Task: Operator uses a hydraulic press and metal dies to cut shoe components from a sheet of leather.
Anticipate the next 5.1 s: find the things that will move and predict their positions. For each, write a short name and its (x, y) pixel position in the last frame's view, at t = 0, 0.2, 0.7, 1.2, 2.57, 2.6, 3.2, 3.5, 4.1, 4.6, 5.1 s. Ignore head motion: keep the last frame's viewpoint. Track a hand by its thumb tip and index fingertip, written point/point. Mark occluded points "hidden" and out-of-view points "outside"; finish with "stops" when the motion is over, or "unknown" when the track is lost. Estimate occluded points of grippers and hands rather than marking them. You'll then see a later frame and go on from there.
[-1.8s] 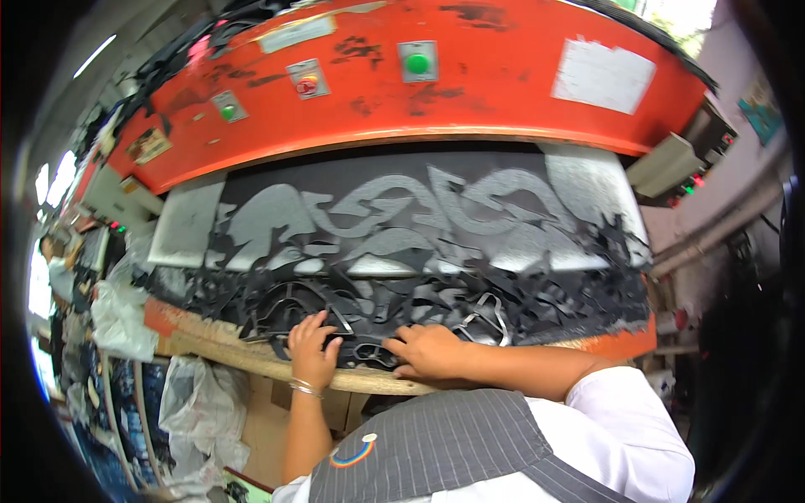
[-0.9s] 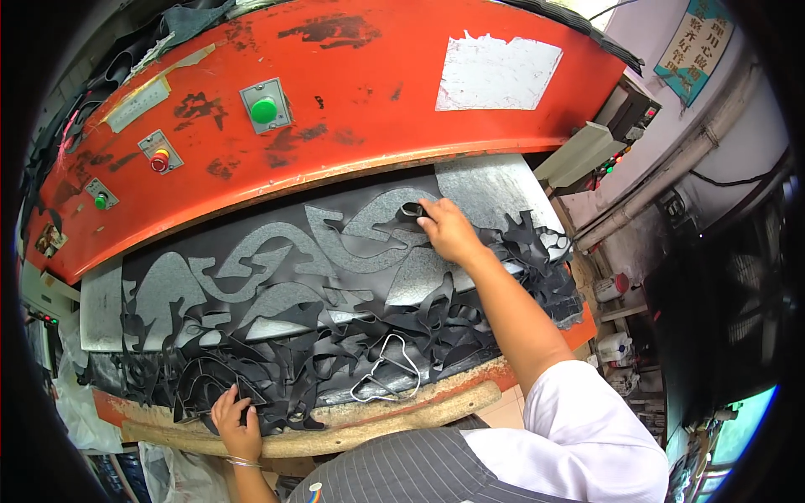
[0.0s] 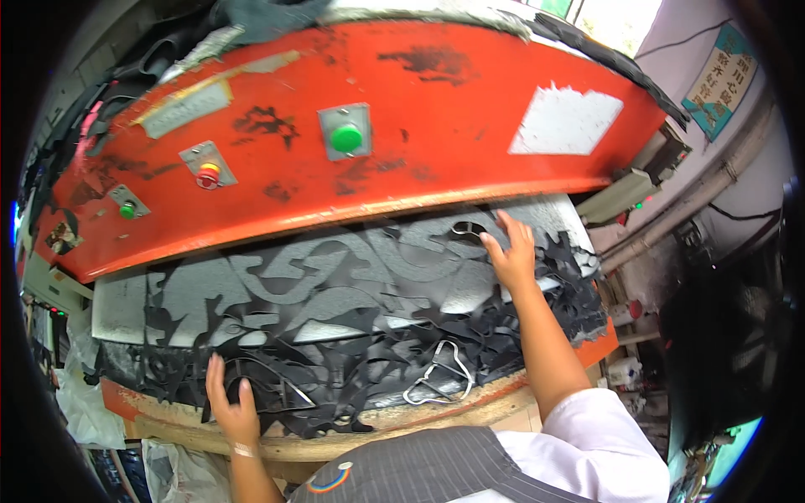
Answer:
small oval metal cutting die: (468, 230) (468, 230) hidden hidden (124, 341) (123, 341) (100, 354) (100, 354) (119, 341) (134, 332) (150, 309)
sliding press table with white cutting board and wooden handle: (346, 327) (346, 327) (346, 327) (307, 339) (281, 336) (281, 336) (281, 336) (281, 336) (279, 348) (297, 345) (332, 338)
left hand: (242, 385)/(219, 360) (172, 284)/(145, 271) (280, 395)/(279, 391) (386, 452)/(383, 449) (157, 338)/(146, 321) (157, 339)/(146, 321) (143, 345)/(133, 332) (151, 315)/(157, 310) (172, 434)/(175, 434) (180, 436)/(181, 439) (154, 414)/(155, 393)
right hand: (482, 239)/(499, 213) (384, 234)/(403, 200) (385, 286)/(399, 259) (497, 253)/(517, 235) (168, 339)/(164, 320) (169, 341)/(163, 321) (166, 339)/(158, 301) (451, 177)/(525, 184) (236, 226)/(289, 181) (146, 336)/(153, 317) (144, 319)/(160, 306)

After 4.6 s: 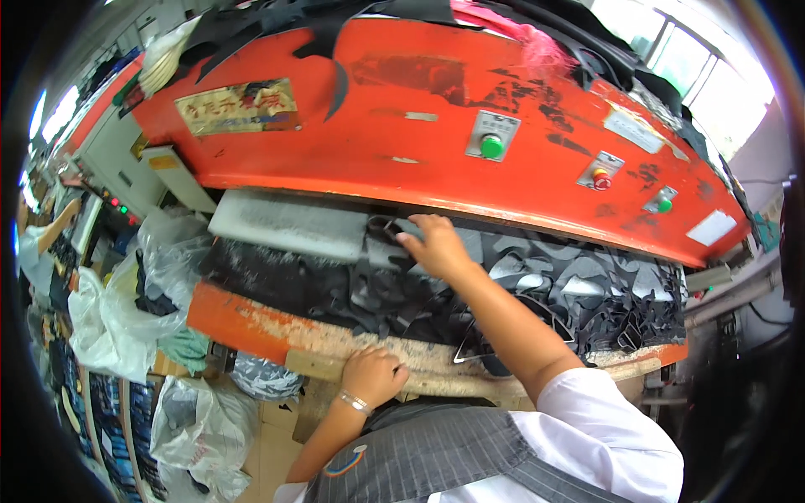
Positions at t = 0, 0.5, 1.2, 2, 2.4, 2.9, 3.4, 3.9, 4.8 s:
small oval metal cutting die: (385, 230) (393, 198) (434, 265) stops
large arch-shaped metal cutting die: (516, 333) (516, 333) (516, 333) (516, 333) (516, 333) (516, 333) (516, 333) (516, 333) (521, 313)
black leather sheet: (528, 264) (528, 264) (534, 210) (529, 216) (525, 215) (523, 212) (521, 225) stops
sliding press table with white cutting board and wooden handle: (440, 289) (465, 293) stops
left hand: (403, 368)/(394, 372) (353, 340)/(353, 312) (379, 142)/(372, 149) (372, 145)/(356, 143) (363, 151)/(349, 158) (352, 199)/(333, 212) (485, 199)/(472, 179) (553, 337)/(555, 317) (447, 346)/(451, 317)
right hand: (401, 238)/(414, 219) (374, 219)/(394, 211) (528, 241)/(533, 232) (642, 219)/(651, 230) (641, 216)/(647, 221) (649, 245)/(655, 251) (628, 241)/(636, 226) (624, 300)/(627, 275) (494, 334)/(474, 326)

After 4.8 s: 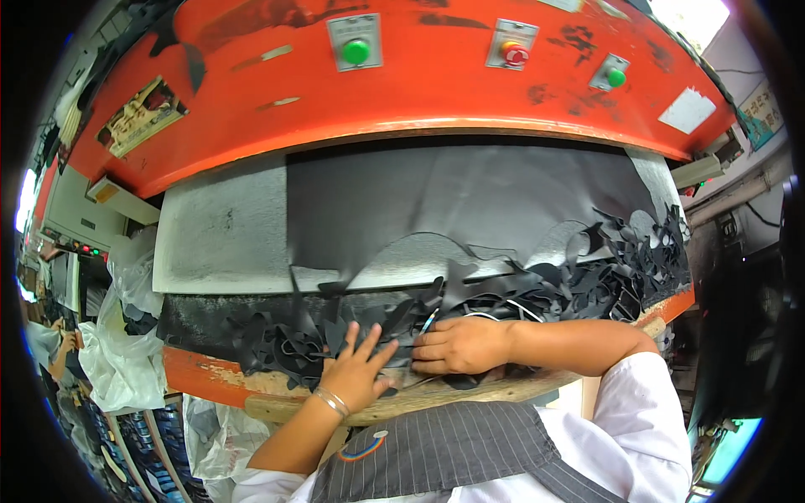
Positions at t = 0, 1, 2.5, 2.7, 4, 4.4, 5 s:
large arch-shaped metal cutting die: (484, 322) (447, 335) (360, 213) (362, 211) hidden (349, 195) (357, 235)
sliding press table with white cutting board and wooden handle: (428, 283) (428, 283) (428, 283) (428, 283) (423, 263) (414, 255) (429, 283)
left hand: (395, 383)/(395, 346) (323, 249)/(316, 220) (293, 217)/(284, 200) (295, 216)/(285, 202) (404, 360)/(396, 362) (400, 358)/(393, 358) (350, 281)/(338, 259)
right hand: (444, 367)/(415, 363) (436, 312)/(416, 299) (398, 243)/(412, 214) (398, 244)/(412, 215) (475, 388)/(460, 354) (462, 369)/(457, 353) (320, 246)/(323, 242)

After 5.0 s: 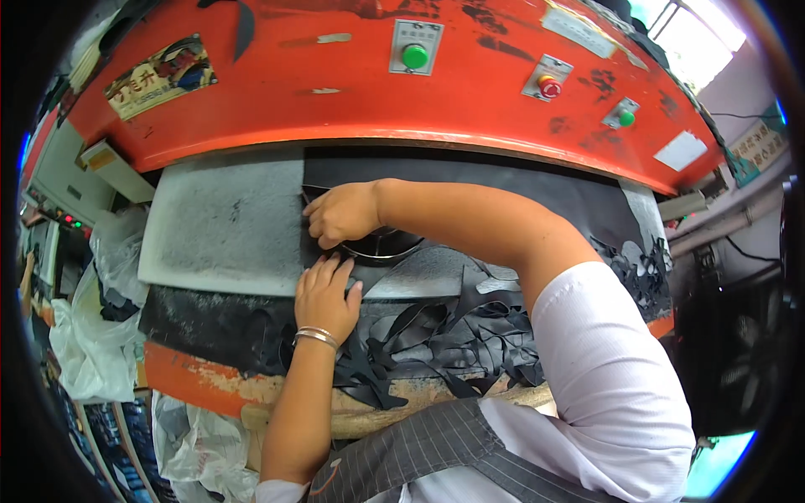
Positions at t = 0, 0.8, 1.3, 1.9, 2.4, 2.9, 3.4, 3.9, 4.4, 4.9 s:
large arch-shaped metal cutting die: (375, 236) (423, 198) (426, 194) (429, 202) (450, 224) (450, 224) (450, 224) (450, 224) (423, 200) (435, 209)
sliding press table with white cutting board and wooden handle: (421, 292) (421, 292) (421, 292) (421, 292) (421, 292) (421, 292) (437, 307) (447, 299) stops
left hand: (357, 287)/(347, 261) (345, 227)/(340, 208) (341, 220)/(336, 214) (341, 225)/(337, 219) (333, 250)/(319, 232) (468, 219)/(433, 248) (412, 428)/(404, 425) (401, 358)/(388, 355) (398, 172)/(393, 169) (372, 222)/(378, 195)
right hand: (332, 244)/(334, 241) (464, 189)/(467, 189) (480, 233)/(488, 197) (481, 241)/(489, 206) (503, 256)/(521, 223) (694, 207)/(698, 203) (458, 433)/(459, 411) (499, 363)/(497, 340) (566, 302)/(592, 283) (473, 393)/(460, 336)

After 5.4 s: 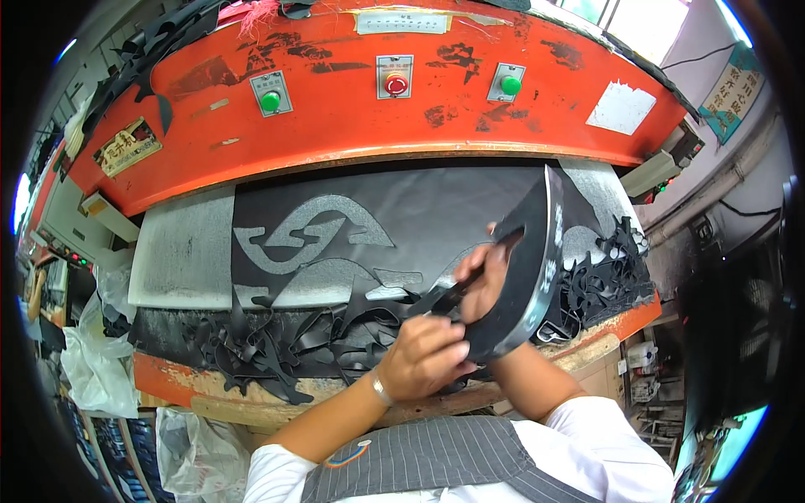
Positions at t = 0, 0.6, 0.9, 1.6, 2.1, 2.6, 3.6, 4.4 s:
large arch-shaped metal cutting die: (509, 277) (445, 222) (439, 224) (448, 231) (448, 234) (448, 234) (448, 234) (386, 352)
arch-shaped black leather cut pieces: (525, 287) hidden hidden hidden hidden hidden hidden (385, 334)
left hand: (469, 371)/(465, 345) (416, 271)/(408, 255) (416, 268)/(408, 252) (418, 272)/(407, 253) (405, 263)/(392, 247) (278, 223)/(275, 251) (469, 378)/(456, 369) (406, 457)/(425, 421)
right hand: (501, 242)/(483, 233) (431, 207)/(431, 204) (429, 208)/(425, 192) (472, 261)/(490, 235) (487, 239)/(503, 200) (594, 177)/(630, 156) (487, 330)/(475, 284) (480, 452)/(450, 447)

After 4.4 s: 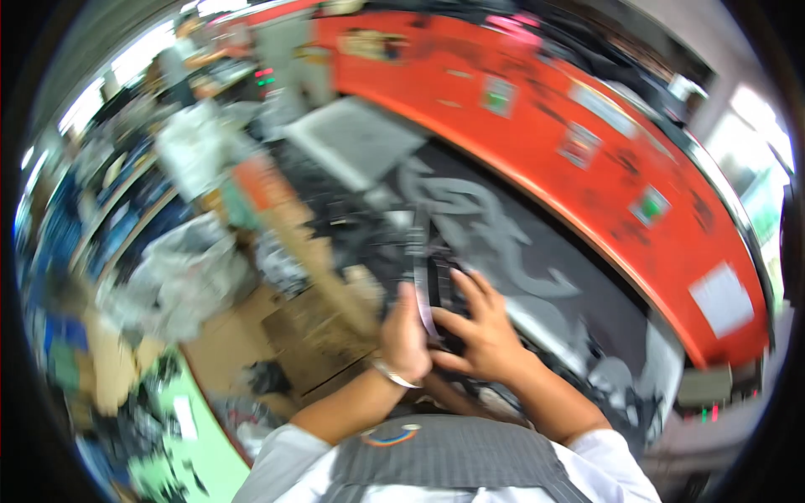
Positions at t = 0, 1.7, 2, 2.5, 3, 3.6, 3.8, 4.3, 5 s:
large arch-shaped metal cutting die: (430, 277) (363, 290) (333, 262) (264, 316) (271, 414) (294, 495) outside outside outside
arch-shaped black leather cut pieces: (434, 279) (205, 488) stops
left hand: (402, 285)/(441, 278) outside (280, 433)/(286, 434) (261, 415)/(270, 418) (236, 412)/(227, 436) outside outside outside outside
right hand: (439, 356)/(434, 314) (303, 306)/(315, 317) (279, 294)/(292, 294) (222, 348)/(224, 345) (201, 423)/(206, 425) outside outside (313, 500)/(309, 490) (335, 501)/(325, 490)

